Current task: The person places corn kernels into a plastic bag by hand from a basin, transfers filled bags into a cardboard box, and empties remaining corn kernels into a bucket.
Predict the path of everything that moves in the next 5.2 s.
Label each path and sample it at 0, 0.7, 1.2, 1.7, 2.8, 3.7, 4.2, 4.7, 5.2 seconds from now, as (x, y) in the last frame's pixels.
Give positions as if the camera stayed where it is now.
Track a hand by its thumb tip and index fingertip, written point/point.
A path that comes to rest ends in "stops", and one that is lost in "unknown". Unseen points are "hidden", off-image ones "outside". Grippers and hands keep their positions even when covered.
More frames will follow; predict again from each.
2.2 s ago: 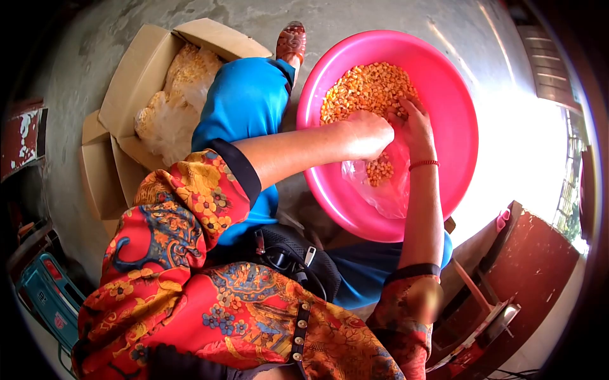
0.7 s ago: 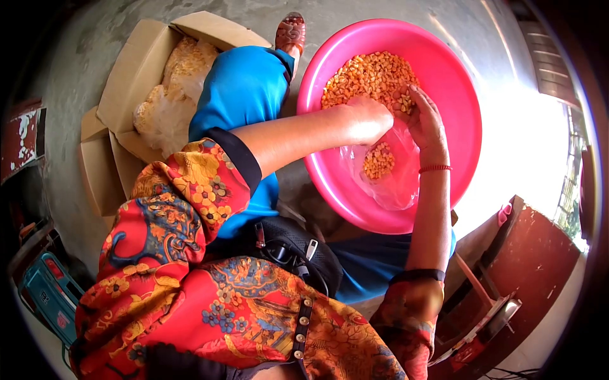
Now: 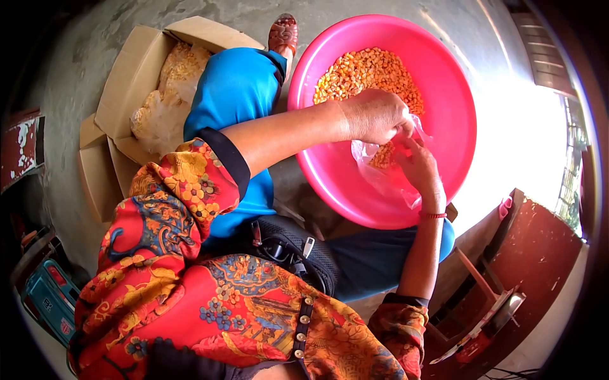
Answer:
clear plastic bag: (386, 160) (378, 167) (379, 160) (382, 164) (380, 162) (383, 165) (376, 167) (381, 161) (383, 159)
handful of yellow corn kernels: (388, 152) (394, 88) (404, 99) (387, 149) (398, 104) (379, 84) (367, 86) (401, 150) (366, 79)
left hand: (391, 129)/(403, 133) (363, 148)/(366, 147) (370, 131)/(371, 131) (367, 137)/(369, 137) (360, 135)/(362, 133) (351, 157)/(354, 156) (358, 150)/(361, 148) (366, 125)/(366, 123) (356, 145)/(357, 144)
right hand: (401, 150)/(403, 140) (389, 81)/(400, 80) (413, 87)/(403, 84) (400, 158)/(392, 155) (409, 88)/(398, 89) (388, 96)/(388, 98) (377, 73)/(366, 72) (414, 135)/(401, 138) (414, 118)/(407, 116)

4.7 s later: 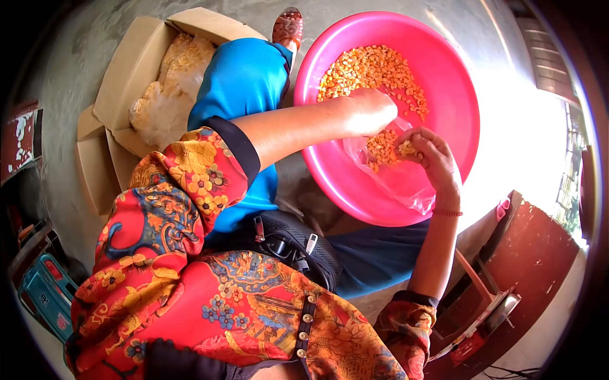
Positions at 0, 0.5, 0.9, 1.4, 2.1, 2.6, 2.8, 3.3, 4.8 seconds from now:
handful of yellow corn kernels: (406, 148) (372, 75) (394, 81) (403, 92) (397, 148) (368, 76) (365, 83) (412, 114) (397, 89)
left hand: (371, 121)/(372, 120) (361, 142)/(362, 140) (364, 140)/(367, 137) (370, 128)/(369, 127) (375, 123)/(373, 119) (360, 149)/(364, 144) (359, 144)/(364, 145) (371, 130)/(370, 128) (366, 133)/(366, 133)
right hand: (420, 134)/(407, 137) (420, 116)/(412, 114) (391, 73)/(397, 73) (412, 82)/(404, 79) (409, 144)/(401, 145) (365, 88)/(368, 86) (354, 78)/(357, 79) (424, 100)/(413, 102) (407, 77)/(396, 76)

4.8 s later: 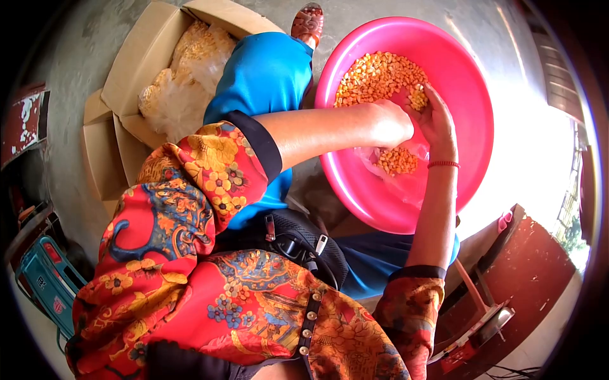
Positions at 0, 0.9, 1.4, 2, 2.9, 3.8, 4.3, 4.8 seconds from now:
clear plastic bag: (397, 165) (401, 169) (396, 176) (403, 164) (392, 162) (432, 131) (434, 114) (437, 128)
handful of yellow corn kernels: (417, 98) (384, 81) (369, 90) (443, 126) (348, 116) stops
left hand: (382, 139)/(382, 138) (370, 162)/(378, 153) (369, 194)/(383, 173) (388, 141)/(392, 135) (374, 119)/(374, 124) (429, 95)/(451, 82) (426, 78)/(439, 94) (427, 102)/(440, 96)
right hand: (427, 86)/(416, 84) (428, 132)/(419, 131) (361, 88)/(365, 92) (456, 114)/(446, 115) (409, 119)/(406, 111) (471, 136)/(474, 131) (394, 144)/(391, 146) (369, 130)/(373, 116)

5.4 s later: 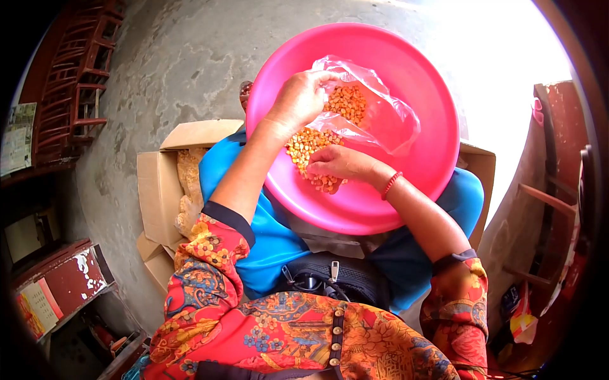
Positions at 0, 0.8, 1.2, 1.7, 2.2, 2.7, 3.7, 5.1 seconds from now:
clear plastic bag: (360, 107) (358, 99) (359, 106) (358, 102) (355, 95) (357, 106) (350, 101) (358, 102)
handful of yellow corn kernels: (324, 173) (319, 157) (312, 174) (328, 162) (349, 109) (315, 158) (350, 109) (341, 145)
right hand: (308, 169)/(311, 177) (328, 134)/(319, 131) (316, 184)/(305, 170) (315, 163)/(316, 170) (345, 112)/(340, 103) (324, 169)/(315, 156) (346, 117)/(341, 111) (336, 157)/(331, 156)

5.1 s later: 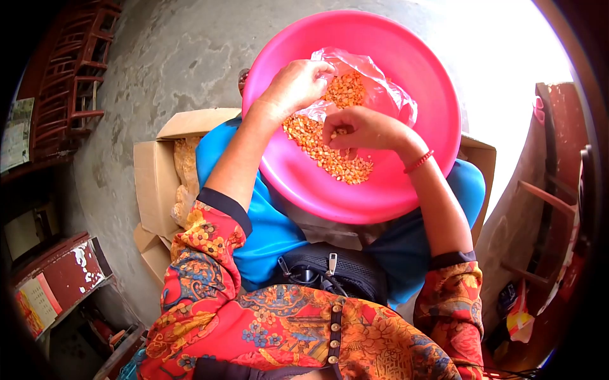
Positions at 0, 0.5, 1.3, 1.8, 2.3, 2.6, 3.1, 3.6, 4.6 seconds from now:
clear plastic bag: (358, 89) (355, 88) (345, 92) (344, 84) (347, 83) (344, 76) (361, 86) stops
handful of yellow corn kernels: (340, 132) (349, 95) (337, 172) (352, 113) (319, 145) (319, 145) (319, 145) (327, 158) (314, 151)
left hand: (322, 82)/(332, 70) (321, 84)/(332, 71) (318, 56)/(320, 39) (319, 77)/(318, 51) (311, 67)/(313, 44) (311, 58)/(314, 37) (325, 66)/(328, 46) (322, 68)/(326, 52) (325, 72)/(330, 54)
right hand: (334, 145)/(330, 144) (351, 98)/(346, 91) (347, 180)/(341, 178) (352, 123)/(345, 117) (364, 117)/(367, 118) (381, 88)/(379, 83) (321, 146)/(303, 125) (327, 164)/(325, 168) (324, 155)/(308, 143)

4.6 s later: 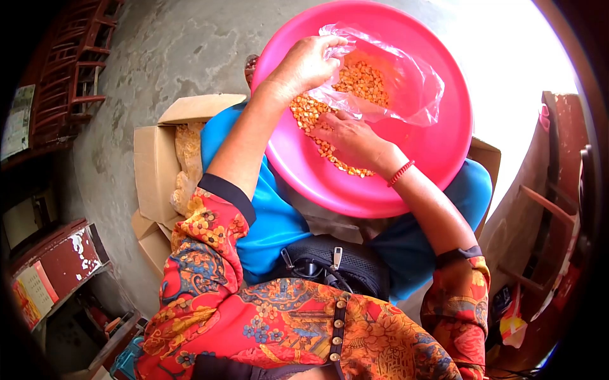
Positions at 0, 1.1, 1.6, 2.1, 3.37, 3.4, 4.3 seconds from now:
handful of yellow corn kernels: (324, 141) (351, 149) (351, 166) (366, 115) (336, 154) (338, 156) (343, 147)
right hand: (332, 145)/(316, 132) (376, 91)/(369, 81) (361, 172)/(353, 168) (365, 123)/(359, 120) (336, 151)/(341, 148) (339, 151)/(347, 150) (357, 107)/(348, 98)

